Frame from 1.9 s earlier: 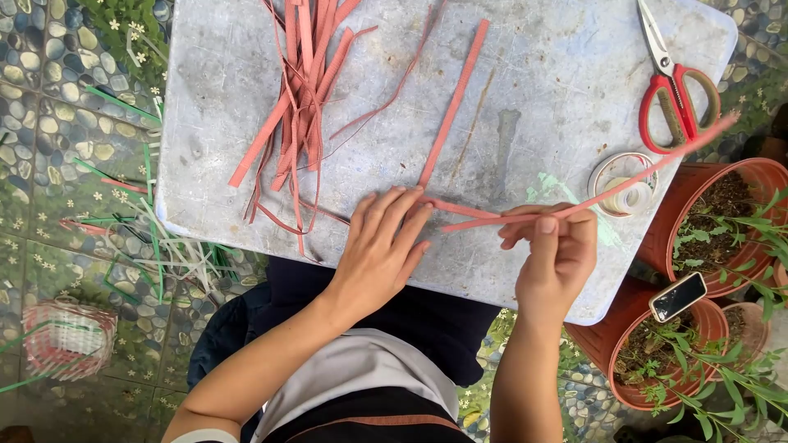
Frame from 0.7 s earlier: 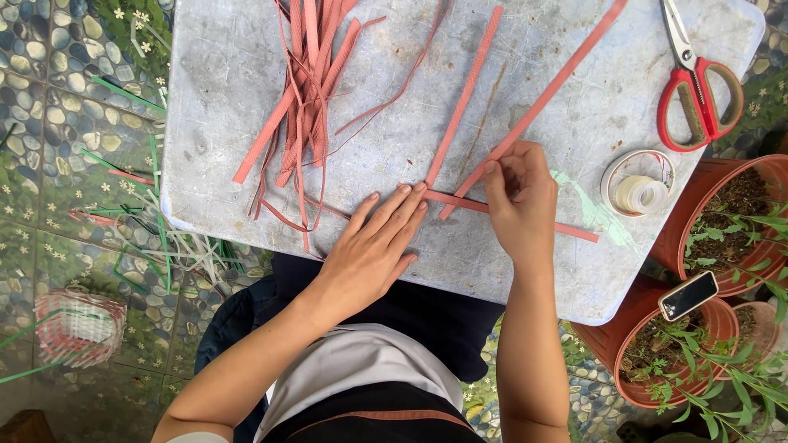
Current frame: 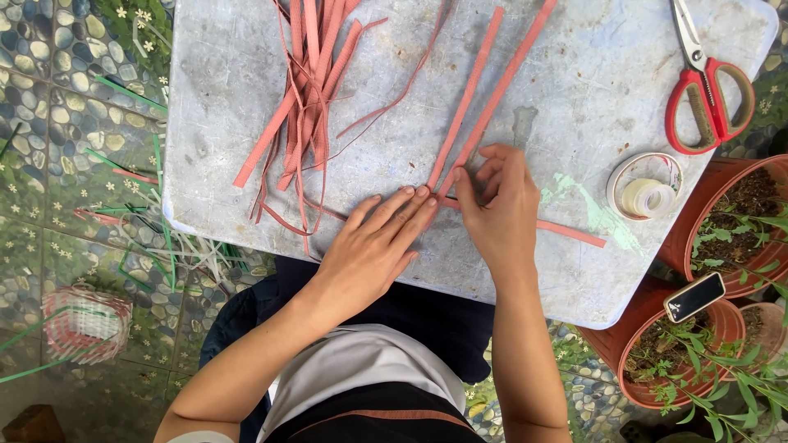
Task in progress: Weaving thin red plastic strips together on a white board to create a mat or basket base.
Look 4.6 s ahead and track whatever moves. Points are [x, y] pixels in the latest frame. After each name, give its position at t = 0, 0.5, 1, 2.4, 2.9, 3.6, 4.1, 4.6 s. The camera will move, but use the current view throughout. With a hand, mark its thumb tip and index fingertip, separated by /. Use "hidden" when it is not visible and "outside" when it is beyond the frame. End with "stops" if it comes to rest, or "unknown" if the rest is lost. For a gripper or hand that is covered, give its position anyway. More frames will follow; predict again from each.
red plastic strip: [488, 113] [459, 124] [480, 112] [481, 98] [486, 102] [431, 94] [541, 139] [476, 261]
left hand: [415, 253]/[436, 200] [418, 246]/[441, 212] [423, 251]/[434, 225] [430, 248]/[433, 207] [428, 244]/[436, 201] [439, 145]/[411, 128] [450, 187]/[438, 195] [437, 270]/[453, 260]
right hand: [460, 171]/[483, 153] [444, 196]/[429, 171] [439, 202]/[444, 174] [446, 169]/[466, 122] [443, 176]/[474, 131] [497, 132]/[491, 124] [477, 197]/[479, 168] [480, 266]/[492, 263]

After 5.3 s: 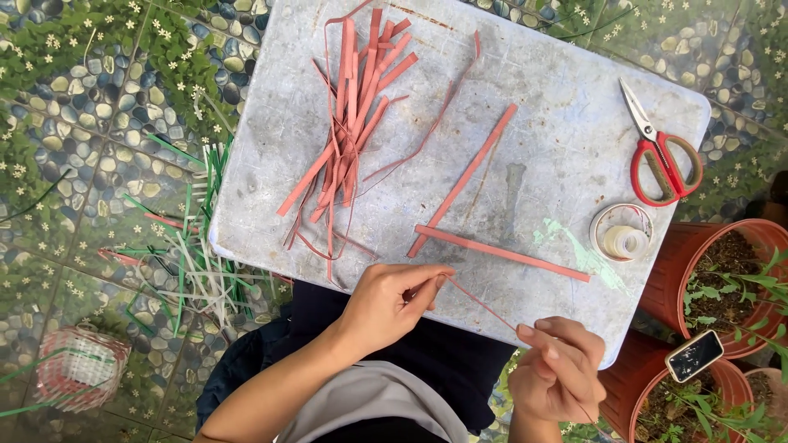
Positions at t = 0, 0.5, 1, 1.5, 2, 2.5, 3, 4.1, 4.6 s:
red plastic strip: [515, 330] [524, 338] [554, 306] [473, 202] [454, 210] [461, 207] [468, 203] [460, 187] [466, 176]
red plastic strip: [502, 252] [502, 252] [502, 252] [502, 252] [502, 252] [509, 252] [516, 264] [521, 248] [510, 252]
left hand: [433, 287]/[452, 274] [432, 290]/[445, 286] [447, 296]/[463, 297] [405, 235]/[428, 216] [412, 258]/[438, 226] [430, 263]/[437, 223] [430, 251]/[435, 229] [427, 238]/[428, 237] [424, 237]/[431, 224]
right hand: [547, 367]/[546, 345] [613, 382]/[660, 373] [604, 314]/[679, 292] [468, 210]/[481, 186] [520, 417]/[481, 419] [470, 242]/[467, 231] [452, 217]/[462, 210] [440, 243]/[448, 218] [444, 241]/[454, 206]

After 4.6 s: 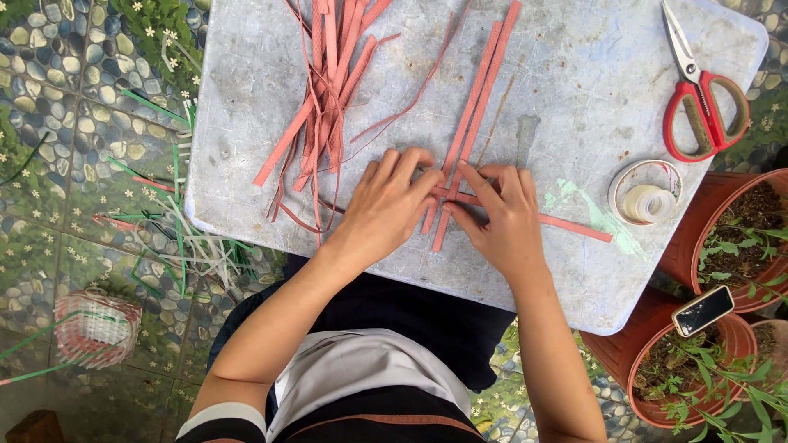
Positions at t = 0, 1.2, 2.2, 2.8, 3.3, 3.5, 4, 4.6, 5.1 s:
red plastic strip: [462, 127] [452, 134] [461, 140] [469, 145] stops
red plastic strip: [522, 214] [508, 234] [510, 234] [512, 234] [513, 234] [517, 224] [520, 218] stops
left hand: [427, 198]/[434, 184] [426, 228]/[438, 191] [427, 228]/[447, 187] [432, 227]/[458, 182] [437, 230]/[454, 196] [438, 229]/[455, 195] [441, 230]/[454, 195] [444, 225]/[453, 197] [445, 222]/[457, 198]
right hand: [448, 202]/[460, 163] [436, 220]/[445, 180] [437, 215]/[454, 183] [439, 213]/[456, 181] [464, 213]/[465, 198] [466, 207]/[461, 199] stops

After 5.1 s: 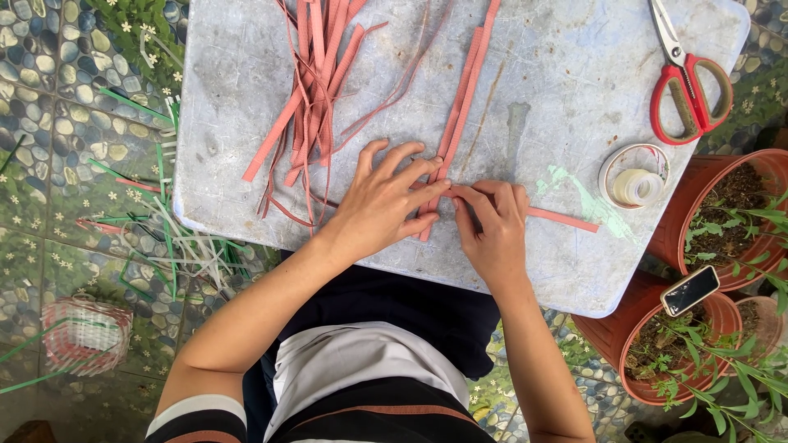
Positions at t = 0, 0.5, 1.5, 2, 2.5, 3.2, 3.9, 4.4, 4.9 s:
left hand: [433, 214]/[444, 188] [432, 218]/[450, 164] [433, 220]/[438, 134] stops

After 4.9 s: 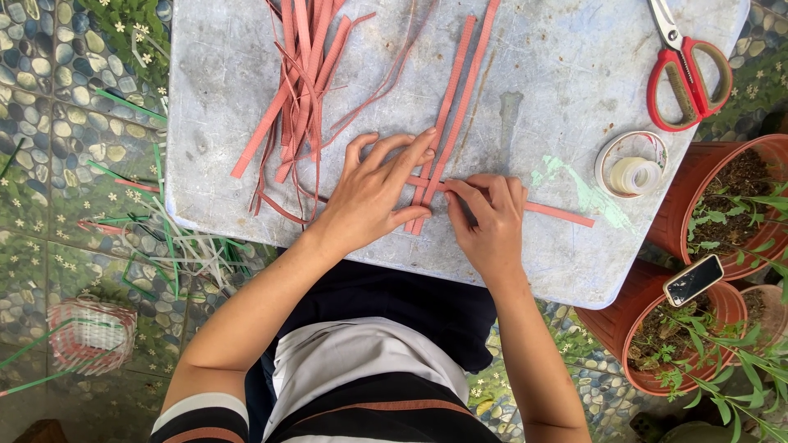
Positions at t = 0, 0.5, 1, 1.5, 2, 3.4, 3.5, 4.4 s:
red plastic strip: [461, 114] [461, 114] [455, 114] [455, 109] [450, 104] [499, 131] [492, 132] [495, 117]
red plastic strip: [500, 201] [499, 200] [501, 199] [497, 202] [478, 197] stops
left hand: [427, 214]/[431, 128] [428, 215]/[434, 130] [428, 212]/[438, 175] [429, 213]/[437, 175] [430, 204]/[436, 166] [421, 206]/[427, 167] [420, 207]/[426, 169] [369, 172]/[357, 122]
right hand: [449, 188]/[444, 182] [449, 188]/[444, 182] [450, 189]/[446, 182] [452, 191]/[452, 181] [449, 134]/[460, 116] [514, 149]/[513, 128] [516, 144]/[508, 124] [504, 96]/[499, 74]

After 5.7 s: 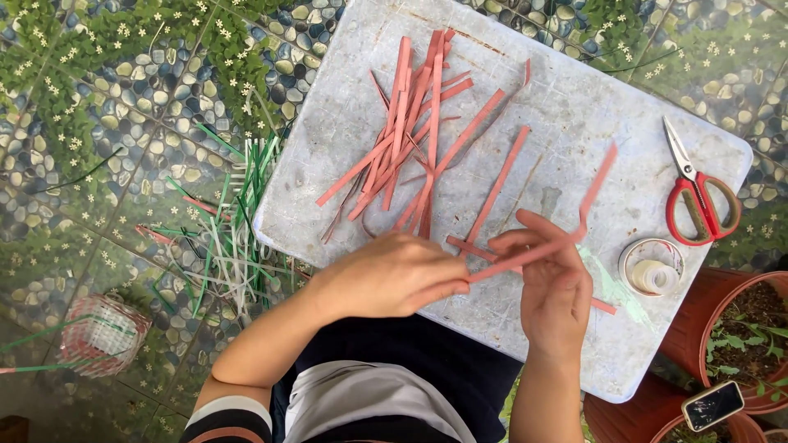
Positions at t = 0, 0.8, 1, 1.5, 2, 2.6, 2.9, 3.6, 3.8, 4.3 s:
red plastic strip: [492, 197] [492, 197] [492, 197] [492, 197] [492, 197] [492, 197] [492, 197] [492, 197] [492, 197] [473, 221]
red plastic strip: [511, 267] [511, 267] [511, 267] [511, 267] [511, 267] [511, 267] [511, 267] [511, 267] [540, 272] [539, 275]
red plastic strip: [544, 250] [557, 233] [541, 231] [543, 231] [546, 235] [550, 227] [530, 205] [521, 203] stops
left hand: [456, 282]/[460, 285] [479, 296]/[479, 301] [469, 292]/[470, 298] [471, 297]/[473, 306] [461, 299]/[464, 307] [479, 298]/[484, 295] [470, 294]/[474, 260] [458, 263]/[456, 248] [462, 273]/[446, 270] [446, 301]/[439, 293]
right hand: [579, 275]/[521, 214] [593, 201]/[568, 186] [556, 206]/[552, 191] [568, 191]/[555, 190] [564, 223]/[554, 215] [587, 194]/[566, 205] [563, 164]/[547, 180] [528, 226]/[534, 220] [504, 241]/[514, 237] [494, 240]/[505, 240]

